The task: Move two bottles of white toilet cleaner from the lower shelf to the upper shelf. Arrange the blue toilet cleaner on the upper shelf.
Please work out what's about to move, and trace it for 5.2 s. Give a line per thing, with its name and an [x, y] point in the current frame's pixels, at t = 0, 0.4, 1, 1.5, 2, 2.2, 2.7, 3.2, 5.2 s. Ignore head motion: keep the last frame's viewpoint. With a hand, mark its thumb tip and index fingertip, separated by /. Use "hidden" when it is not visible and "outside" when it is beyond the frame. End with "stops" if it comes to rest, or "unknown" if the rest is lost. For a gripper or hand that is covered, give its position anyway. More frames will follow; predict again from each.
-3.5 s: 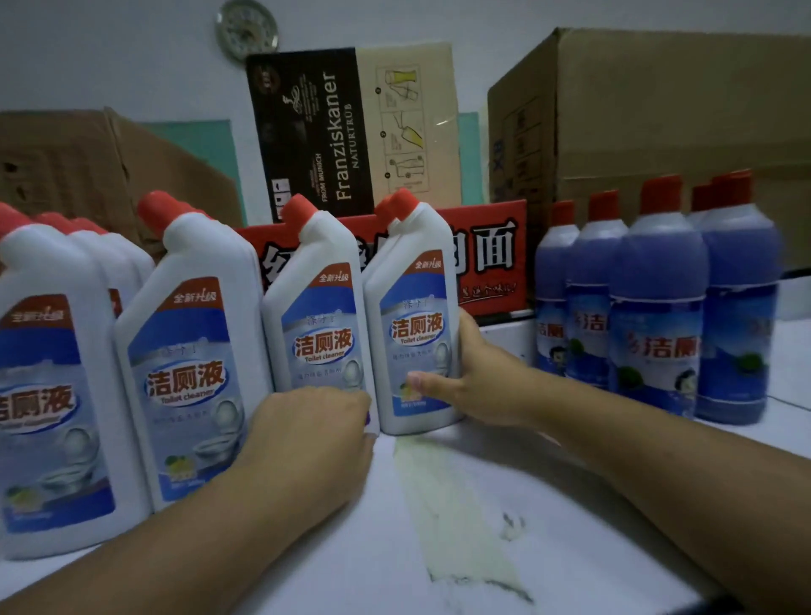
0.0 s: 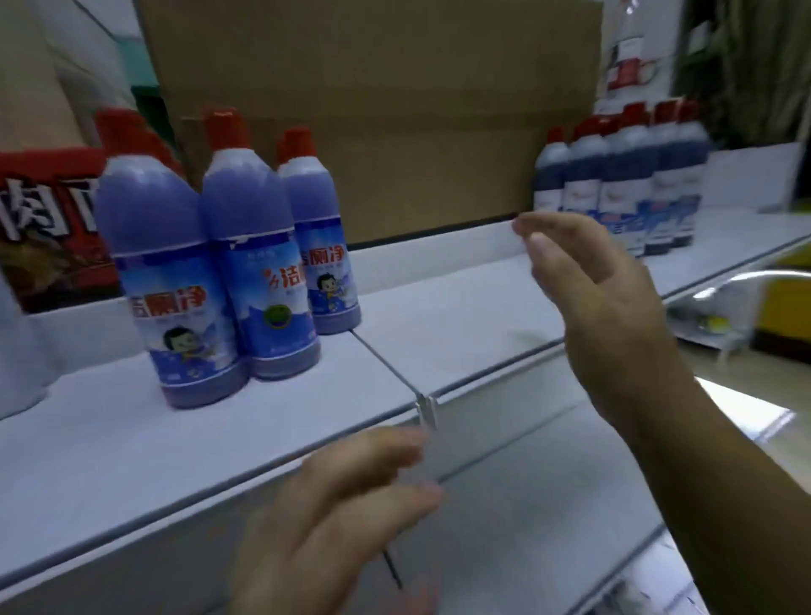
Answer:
right hand: [524, 230]/[510, 215] outside outside outside outside outside outside outside unknown

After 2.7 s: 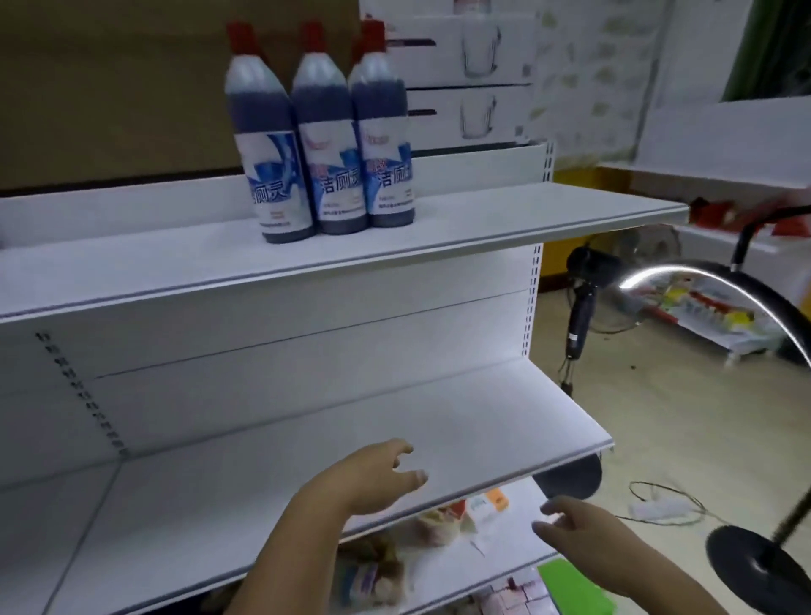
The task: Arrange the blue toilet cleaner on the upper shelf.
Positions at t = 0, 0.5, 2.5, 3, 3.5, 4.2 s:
bunch of blue toilet cleaner bottles with white labels and red caps: [327, 137] [327, 137] hidden hidden [335, 155] [333, 133]
left hand: [426, 470]/[414, 444] [339, 291]/[358, 261] unknown
right hand: [527, 518]/[532, 509] [385, 236]/[398, 251] unknown

